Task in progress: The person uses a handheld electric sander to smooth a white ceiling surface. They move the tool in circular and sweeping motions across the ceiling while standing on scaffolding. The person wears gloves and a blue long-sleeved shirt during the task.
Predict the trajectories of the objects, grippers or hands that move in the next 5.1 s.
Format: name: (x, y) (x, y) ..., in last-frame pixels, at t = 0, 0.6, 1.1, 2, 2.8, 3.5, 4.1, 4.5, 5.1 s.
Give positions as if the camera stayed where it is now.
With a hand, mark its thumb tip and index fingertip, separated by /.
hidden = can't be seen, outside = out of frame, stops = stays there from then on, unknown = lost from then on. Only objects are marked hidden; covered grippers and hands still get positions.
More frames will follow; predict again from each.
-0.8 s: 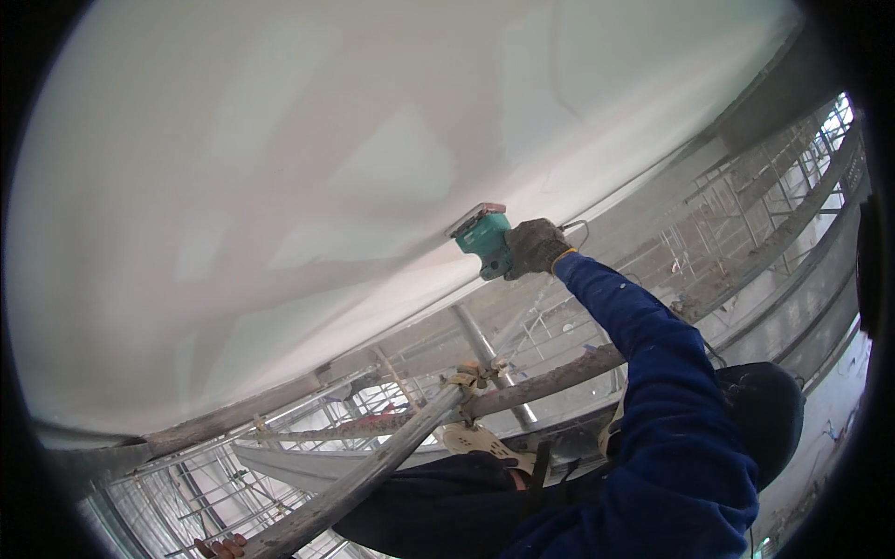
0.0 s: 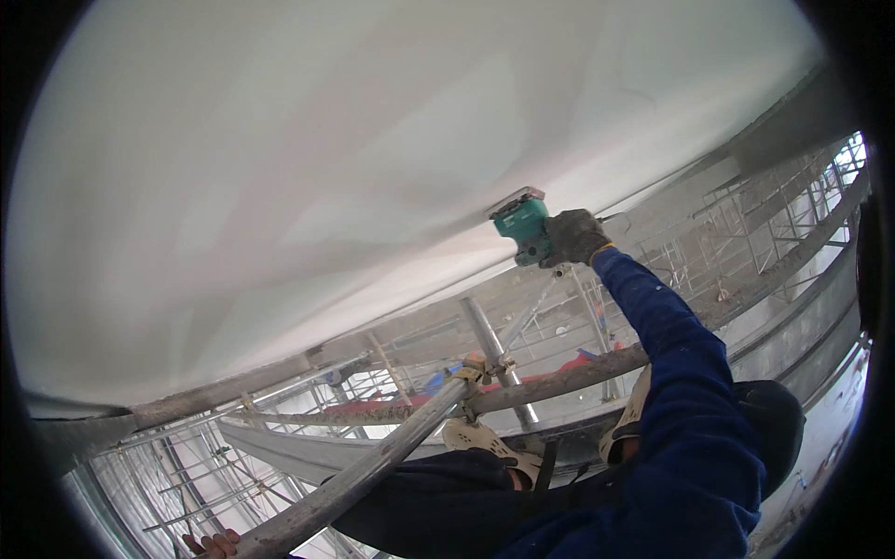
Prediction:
teal electric sander: (524, 225) (462, 259) (444, 260) (410, 274) (415, 272) (456, 254) (397, 289) (449, 276) (494, 272)
left hand: outside/(182, 530) outside/(182, 541) outside/(189, 536) outside/(191, 530) outside/(189, 532) outside/(190, 535) outside/(188, 531) outside/(186, 512) (453, 380)/(449, 352)
right hand: (546, 266)/(558, 237) (478, 299)/(496, 268) (471, 303)/(483, 266) (432, 321)/(449, 282) (438, 317)/(454, 284) (477, 302)/(496, 265) (420, 329)/(438, 301) (452, 308)/(481, 286) (487, 315)/(483, 283)

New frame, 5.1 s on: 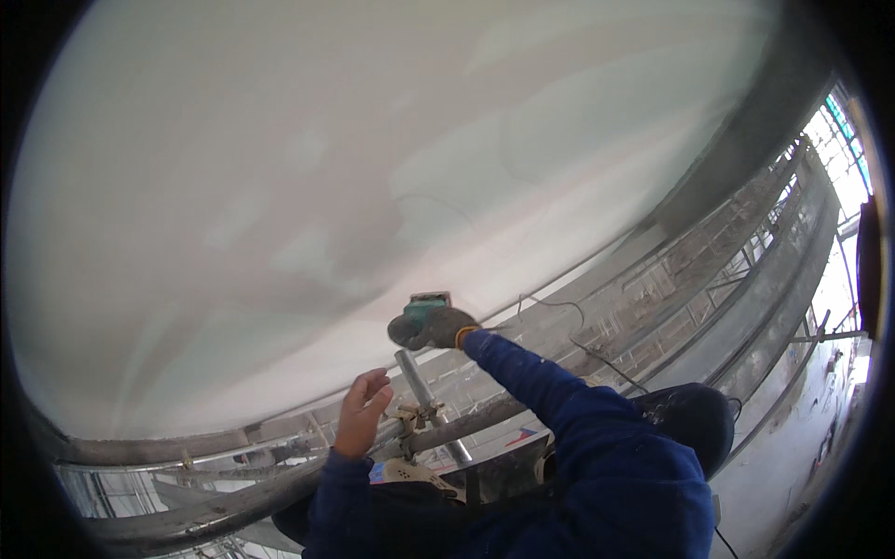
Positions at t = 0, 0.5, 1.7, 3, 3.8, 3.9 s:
teal electric sander: (422, 319) (381, 339) (368, 323) (360, 325) stops
left hand: (387, 391)/(384, 374) (354, 351)/(344, 352) (357, 346)/(341, 336) (355, 336)/(334, 325) (358, 323)/(337, 324) (357, 323)/(335, 324)
right hand: (416, 353)/(413, 330) (375, 371)/(379, 347) (371, 360)/(390, 345) (391, 346)/(377, 344) (378, 344)/(382, 346) (377, 343)/(381, 346)

